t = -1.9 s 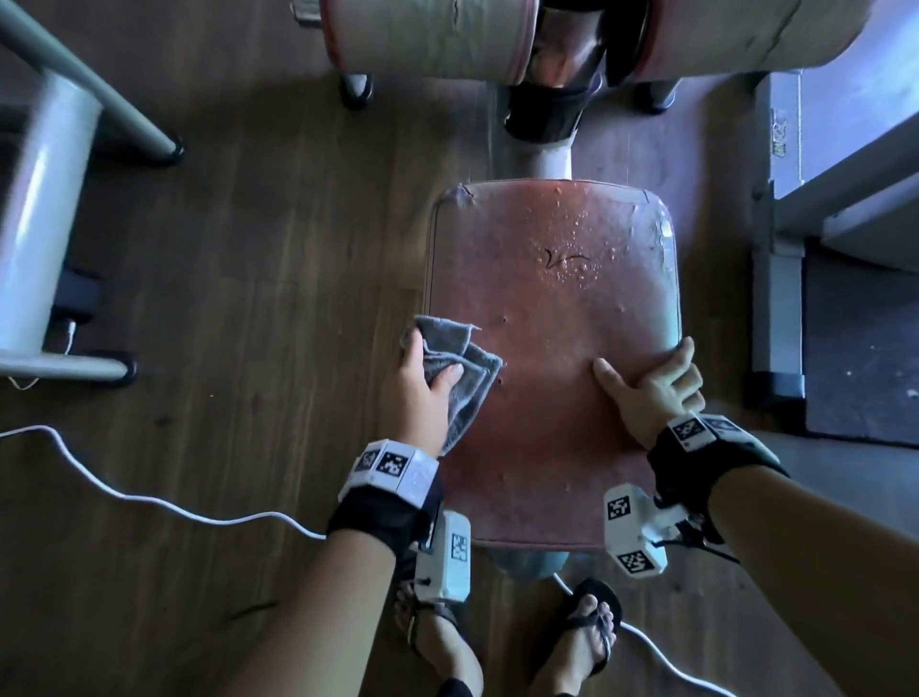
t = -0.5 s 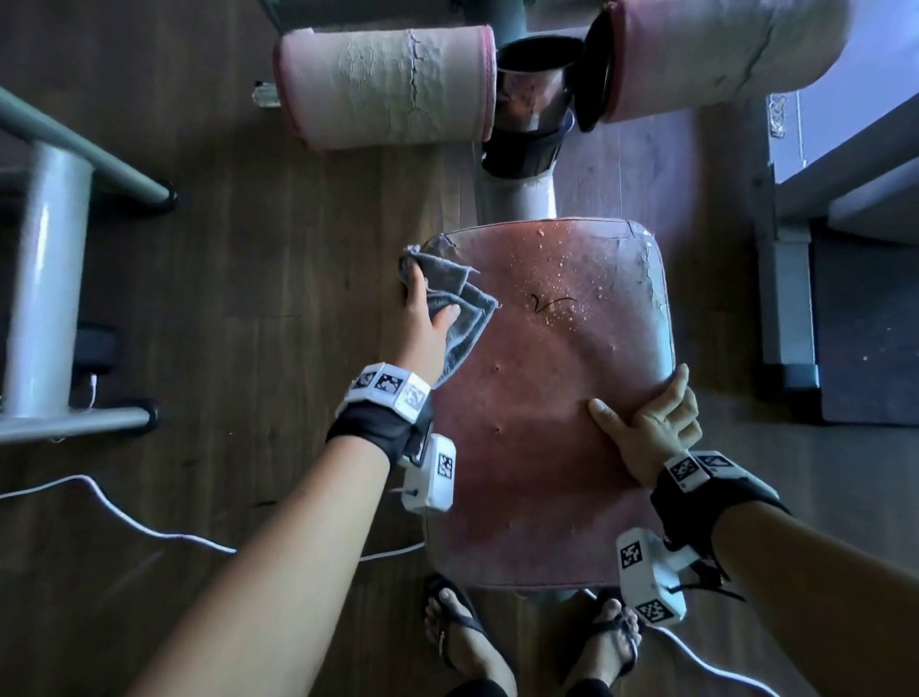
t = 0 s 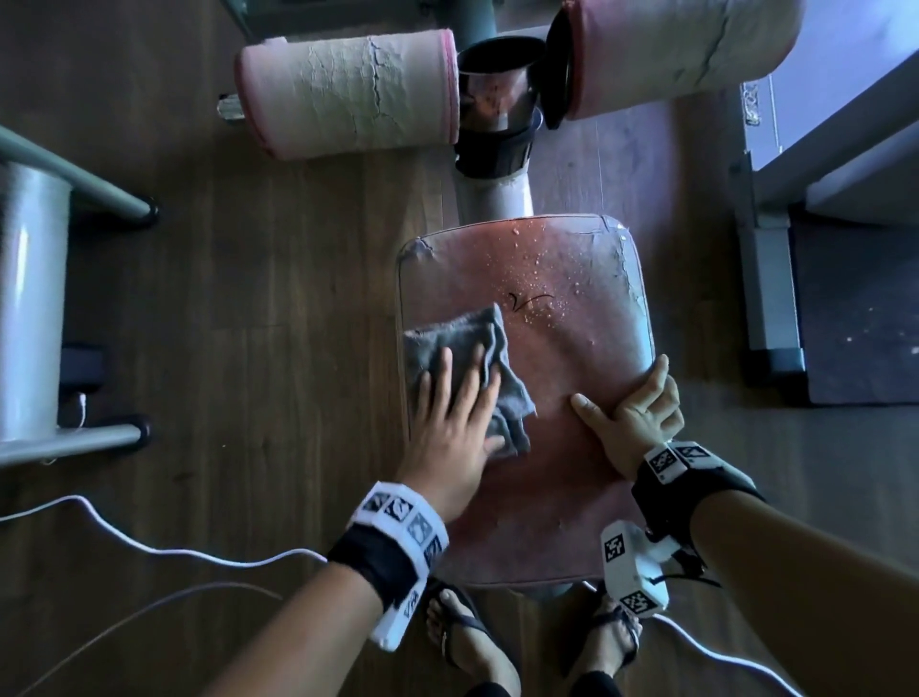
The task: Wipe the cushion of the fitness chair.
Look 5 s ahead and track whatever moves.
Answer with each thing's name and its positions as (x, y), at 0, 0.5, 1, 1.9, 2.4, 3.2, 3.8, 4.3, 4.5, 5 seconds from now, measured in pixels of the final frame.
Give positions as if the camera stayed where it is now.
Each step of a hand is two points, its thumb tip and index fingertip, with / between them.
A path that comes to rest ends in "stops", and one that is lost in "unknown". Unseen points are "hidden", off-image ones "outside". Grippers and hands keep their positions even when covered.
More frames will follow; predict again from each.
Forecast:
gray cleaning cloth: (467, 371) (504, 380) (480, 254) (496, 252) (504, 248) (573, 244) (503, 251) (484, 341) (482, 350) (484, 398)
left hand: (506, 445)/(493, 372) (510, 443)/(523, 378) (483, 258)/(480, 216) (504, 247)/(515, 212) (513, 240)/(528, 212) (576, 240)/(594, 206) (504, 247)/(518, 210) (518, 406)/(518, 346) (512, 385)/(493, 334) (510, 438)/(506, 377)

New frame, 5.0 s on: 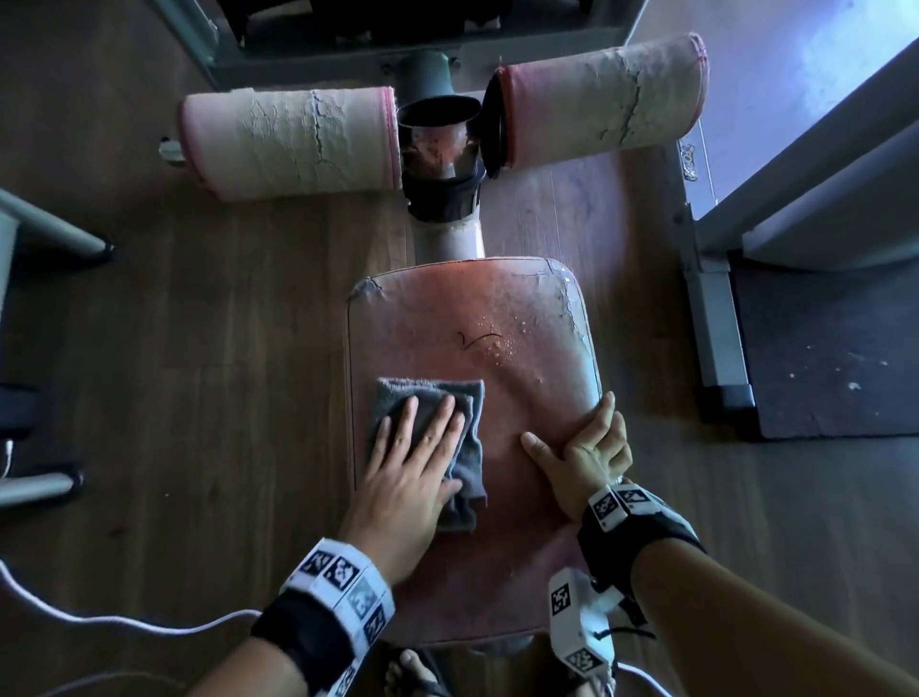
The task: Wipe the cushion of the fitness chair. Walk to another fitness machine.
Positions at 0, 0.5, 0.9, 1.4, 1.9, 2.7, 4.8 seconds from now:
gray cleaning cloth: (431, 438) (443, 398) (470, 355) (500, 337) (435, 321) (488, 470) hidden
left hand: (457, 481)/(454, 417) (471, 435)/(467, 378) (496, 393)/(494, 343) (522, 382)/(531, 324) (464, 364)/(459, 299) (543, 528)/(512, 458) unknown
right hand: (523, 430)/(614, 395) (523, 431)/(615, 397) (523, 431)/(615, 397) (521, 430)/(616, 396) (521, 430)/(616, 396) (572, 411)/(606, 393) unknown

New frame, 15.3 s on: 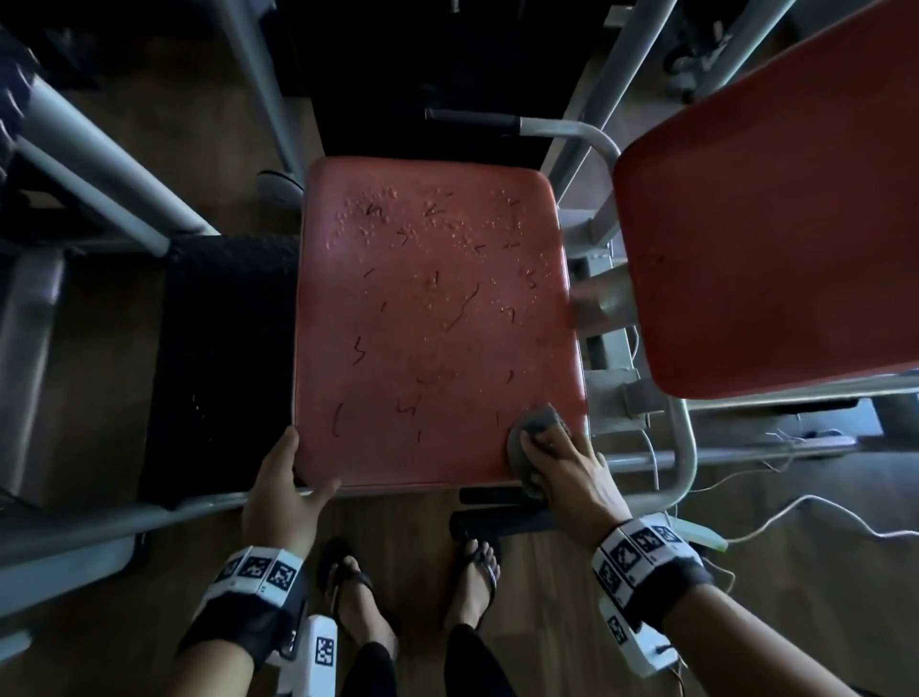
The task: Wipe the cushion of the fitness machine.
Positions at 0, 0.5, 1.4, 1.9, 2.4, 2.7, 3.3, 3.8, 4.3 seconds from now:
gray cleaning cloth: (531, 443) (515, 444) (507, 426) (528, 402) (517, 393) (532, 355) (575, 447) (574, 433) (569, 394)
right hand: (534, 483)/(520, 437) (517, 483)/(504, 431) (496, 452)/(511, 396) (522, 409)/(534, 369) (509, 426)/(503, 378) (519, 382)/(518, 333) (577, 445)/(587, 410) (577, 426)/(590, 387) (573, 371)/(584, 344)

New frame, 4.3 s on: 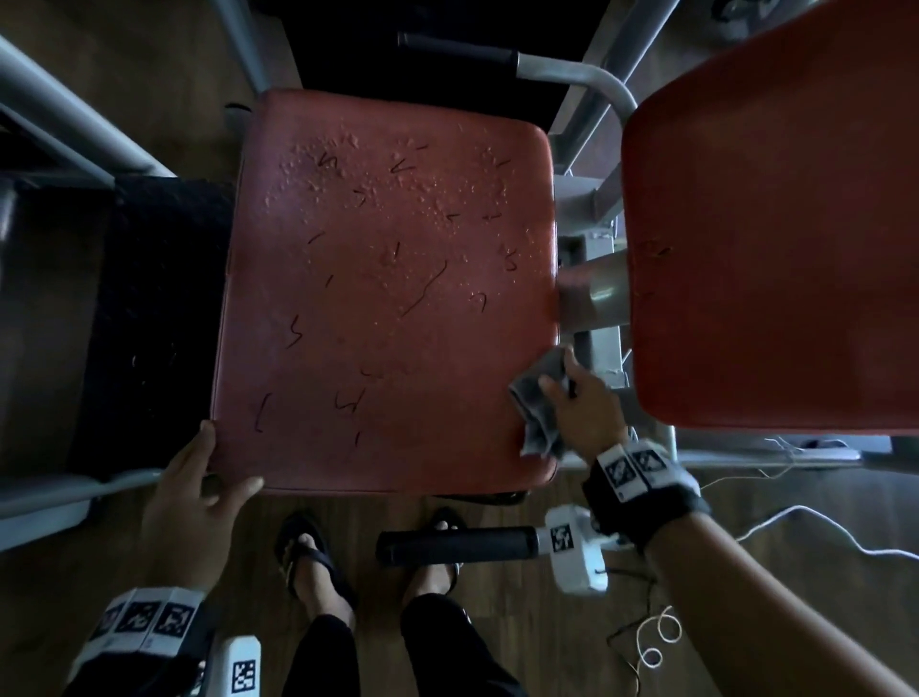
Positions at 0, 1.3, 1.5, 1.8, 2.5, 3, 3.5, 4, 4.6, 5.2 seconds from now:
gray cleaning cloth: (540, 400) (530, 249) (534, 285) (533, 293) (473, 347) (467, 337) (502, 305) (471, 280) (445, 314) (416, 317)
right hand: (547, 374)/(565, 341) (530, 253)/(533, 212) (540, 288)/(543, 245) (538, 302)/(540, 255) (473, 354)/(473, 313) (462, 364)/(470, 316) (501, 319)/(515, 276) (475, 293)/(470, 259) (457, 332)/(435, 299) (417, 333)/(400, 301)

